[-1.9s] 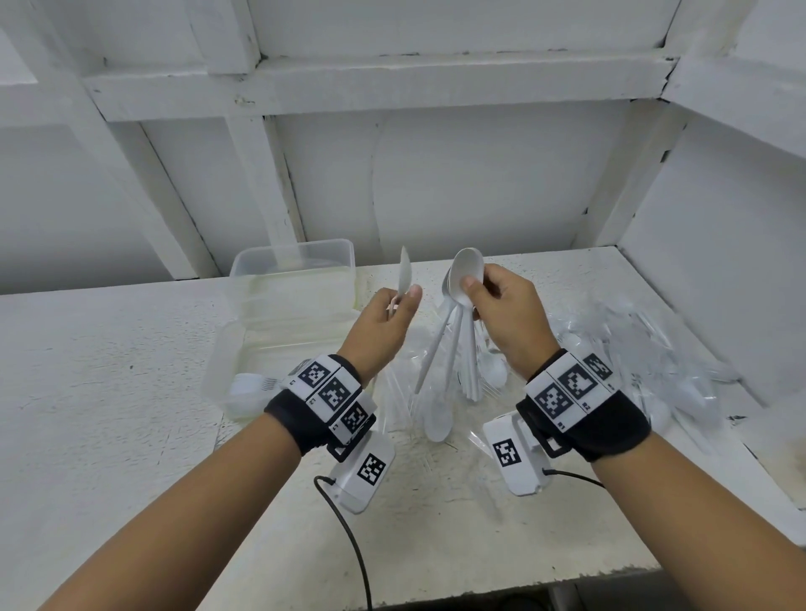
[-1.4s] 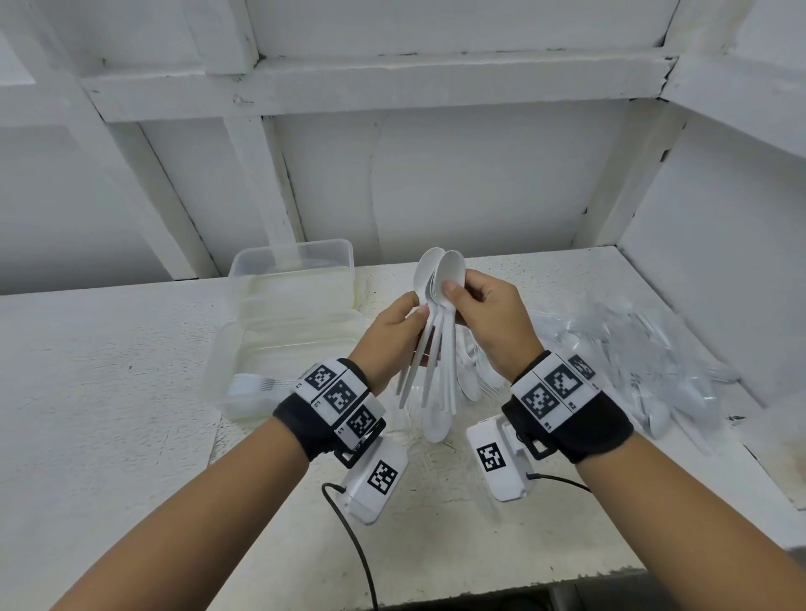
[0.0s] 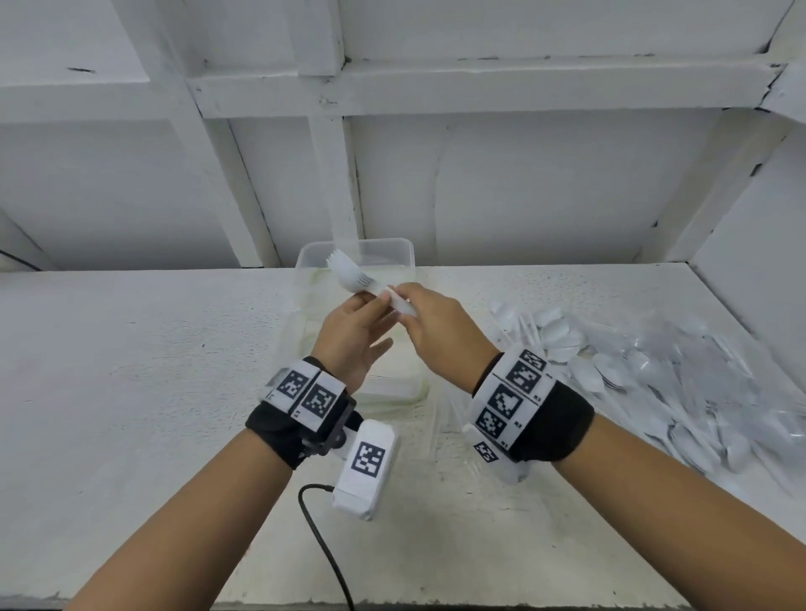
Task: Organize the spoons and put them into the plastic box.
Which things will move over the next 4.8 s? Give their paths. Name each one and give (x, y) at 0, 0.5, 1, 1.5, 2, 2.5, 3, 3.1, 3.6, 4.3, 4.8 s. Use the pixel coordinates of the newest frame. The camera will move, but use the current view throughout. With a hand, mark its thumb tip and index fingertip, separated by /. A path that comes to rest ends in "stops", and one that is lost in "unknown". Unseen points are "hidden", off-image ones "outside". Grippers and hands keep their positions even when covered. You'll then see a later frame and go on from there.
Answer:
bunch of white plastic spoons: (370, 286) (336, 349) (338, 364) (341, 366) (342, 368) (344, 370) (348, 364) (348, 364) (348, 364) (348, 364) hidden
left hand: (387, 289)/(399, 290) (280, 336)/(270, 321) (278, 340)/(284, 333) (279, 339)/(284, 332) (281, 338)/(287, 333) (280, 340)/(285, 333) (275, 335)/(276, 326) (277, 321)/(277, 311) (523, 321)/(531, 323) (573, 363)/(572, 367) (522, 277)/(519, 275)
right hand: (397, 309)/(388, 287) (365, 349)/(357, 342) (360, 371)/(349, 357) (359, 362)/(356, 354) (366, 366)/(357, 362) (371, 367)/(357, 361) (361, 362)/(356, 353) (365, 352)/(360, 343) (580, 336)/(568, 329) (645, 399)/(633, 396) (588, 370)/(579, 358)

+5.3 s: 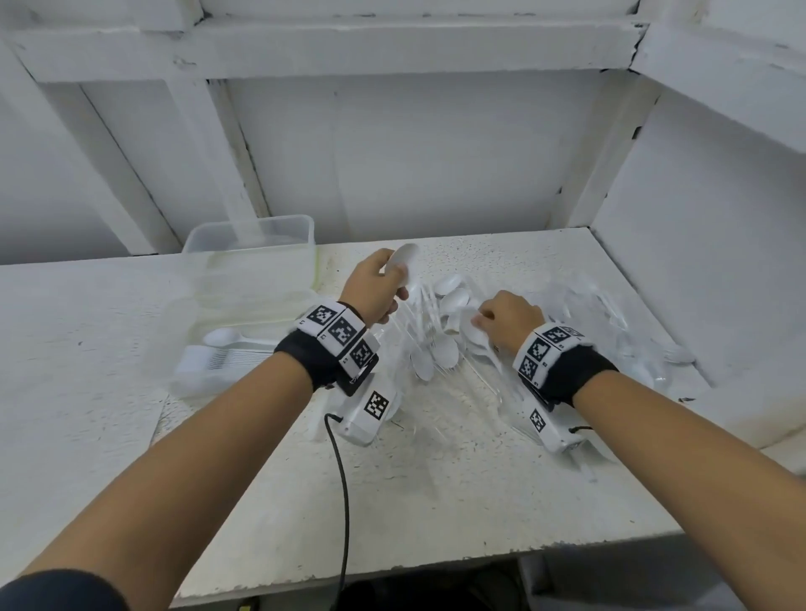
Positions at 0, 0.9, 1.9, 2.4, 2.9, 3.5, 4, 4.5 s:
stack of white plastic spoons: (399, 263) (461, 300) (385, 275) (463, 343) (458, 359) (419, 246) (358, 266) (360, 262)
few white plastic spoons: hidden (519, 268) (494, 286) (521, 270) (512, 273) (488, 266) (442, 267) (452, 227)
left hand: (400, 265)/(406, 266) (452, 306)/(454, 318) (381, 259)/(385, 256) (451, 339)/(452, 342) (450, 356)/(453, 346) (424, 246)/(422, 241) (365, 268)/(367, 267) (360, 265)/(366, 265)
right hand: (475, 313)/(494, 329) (512, 276)/(508, 275) (488, 269)/(474, 271) (503, 293)/(499, 289) (504, 294)/(496, 308) (491, 289)/(493, 305) (457, 296)/(466, 297) (476, 233)/(472, 228)

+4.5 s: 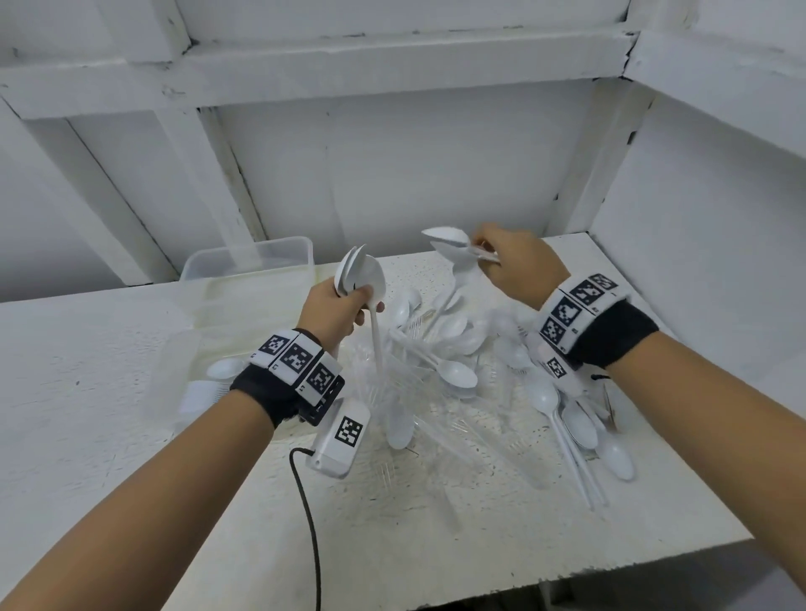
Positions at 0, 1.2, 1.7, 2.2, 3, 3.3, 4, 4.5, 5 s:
stack of white plastic spoons: (365, 287) (305, 335) (332, 368) (318, 340) (330, 335) (329, 344) (323, 347) (309, 337) (272, 347)
few white plastic spoons: (456, 246) (378, 250) (365, 262) (341, 286) (336, 283) (354, 283) hidden hidden hidden
left hand: (365, 290)/(371, 290) (330, 279)/(352, 322) (350, 292)/(383, 335) (339, 309)/(354, 321) (351, 304)/(377, 302) (347, 305)/(360, 315) (317, 291)/(383, 324) (301, 283)/(340, 308) (256, 285)/(282, 315)
right hand: (481, 251)/(476, 245) (375, 277)/(384, 285) (358, 286)/(363, 287) (361, 309)/(359, 304) (354, 315)/(350, 311) (377, 310)/(374, 303) (353, 328)/(347, 314) (331, 336)/(331, 325) (296, 353)/(299, 327)

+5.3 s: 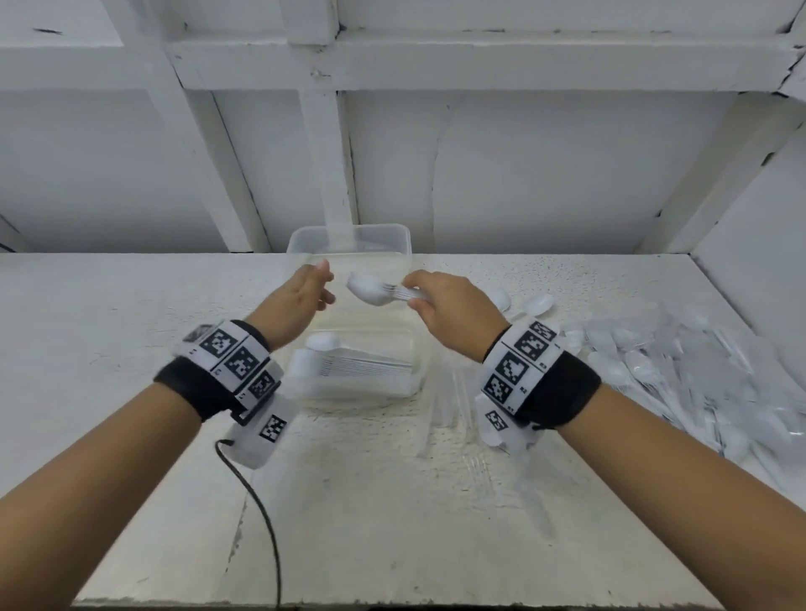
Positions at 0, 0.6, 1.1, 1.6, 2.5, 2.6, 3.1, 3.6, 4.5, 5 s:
stack of white plastic spoons: (384, 291) (359, 323) (355, 331) (340, 346) (331, 354) stops
handful of white plastic spoons: hidden hidden hidden hidden hidden hidden hidden hidden (566, 288) (523, 289)
left hand: (324, 260)/(338, 279) (324, 333)/(322, 334) (330, 339)/(330, 338) (308, 320)/(318, 324) (279, 328)/(281, 322) (279, 328)/(281, 322) (276, 317)/(267, 306) (488, 314)/(490, 314) (570, 290)/(565, 288) (529, 287)/(524, 289)
right hand: (409, 294)/(402, 279) (387, 315)/(384, 317) (380, 318)/(372, 316) (356, 341)/(347, 334) (354, 346)/(344, 339) (355, 347)/(350, 342) (347, 343)/(343, 327) (533, 334)/(524, 321) (578, 381)/(565, 373) (553, 390)/(538, 385)

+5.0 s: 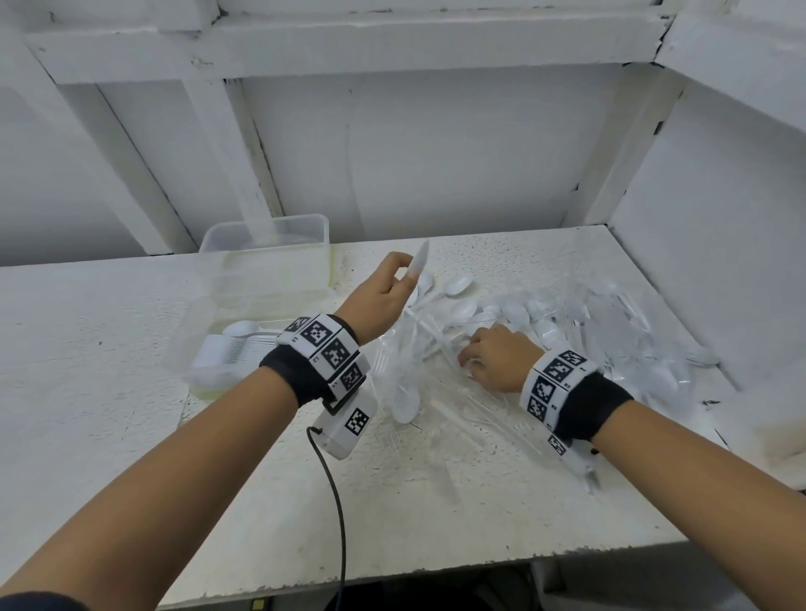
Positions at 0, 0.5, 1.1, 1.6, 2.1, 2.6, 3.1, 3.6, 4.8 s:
handful of white plastic spoons: (416, 267) (425, 279) (485, 319) (462, 285) (389, 272) (414, 263) (433, 263) (469, 305) (387, 252)
small bunch of white plastic spoons: hidden (481, 313) (571, 265) (544, 252) (477, 322) (520, 244) (519, 249) (538, 263) (466, 298)
left hand: (418, 264)/(419, 267) (416, 287)/(417, 282) (471, 328)/(469, 334) (465, 292)/(458, 304) (386, 282)/(394, 291) (410, 279)/(416, 286) (432, 278)/(439, 288) (458, 323)/(453, 319) (390, 261)/(392, 264)
right hand: (465, 364)/(456, 361) (507, 310)/(489, 291) (587, 223)/(584, 232) (537, 261)/(526, 252) (485, 322)/(494, 322) (515, 240)/(507, 244) (508, 244)/(505, 240) (517, 275)/(516, 284) (467, 331)/(477, 330)

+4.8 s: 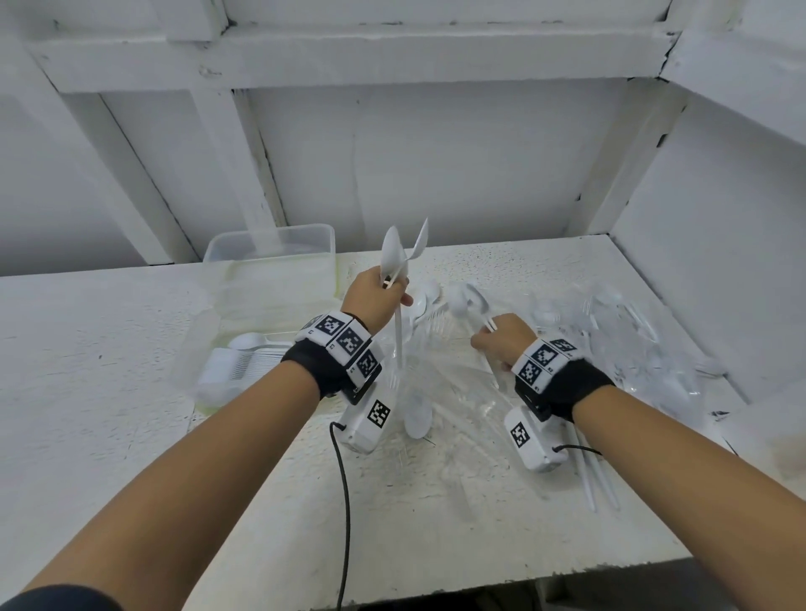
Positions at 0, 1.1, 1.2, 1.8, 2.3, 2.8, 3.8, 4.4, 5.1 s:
handful of white plastic spoons: (398, 265) (319, 280) (316, 280) (320, 278) (329, 278) (343, 285) (373, 317) (365, 300) (394, 339)
small bunch of white plastic spoons: (476, 310) (393, 305) (385, 313) (409, 300) (385, 307) (404, 290) (420, 269) (403, 277) (416, 258)
left hand: (401, 273)/(402, 276) (354, 283)/(352, 305) (351, 283)/(349, 305) (364, 287)/(366, 294) (374, 294)/(363, 310) (379, 290)/(371, 306) (365, 302)/(374, 338) (364, 296)/(372, 312) (389, 333)/(404, 342)
right hand: (477, 343)/(488, 342) (405, 323)/(401, 328) (406, 327)/(398, 317) (416, 303)/(415, 297) (399, 311)/(393, 331) (417, 298)/(405, 312) (411, 297)/(419, 304) (405, 293)/(411, 317) (412, 278)/(406, 275)

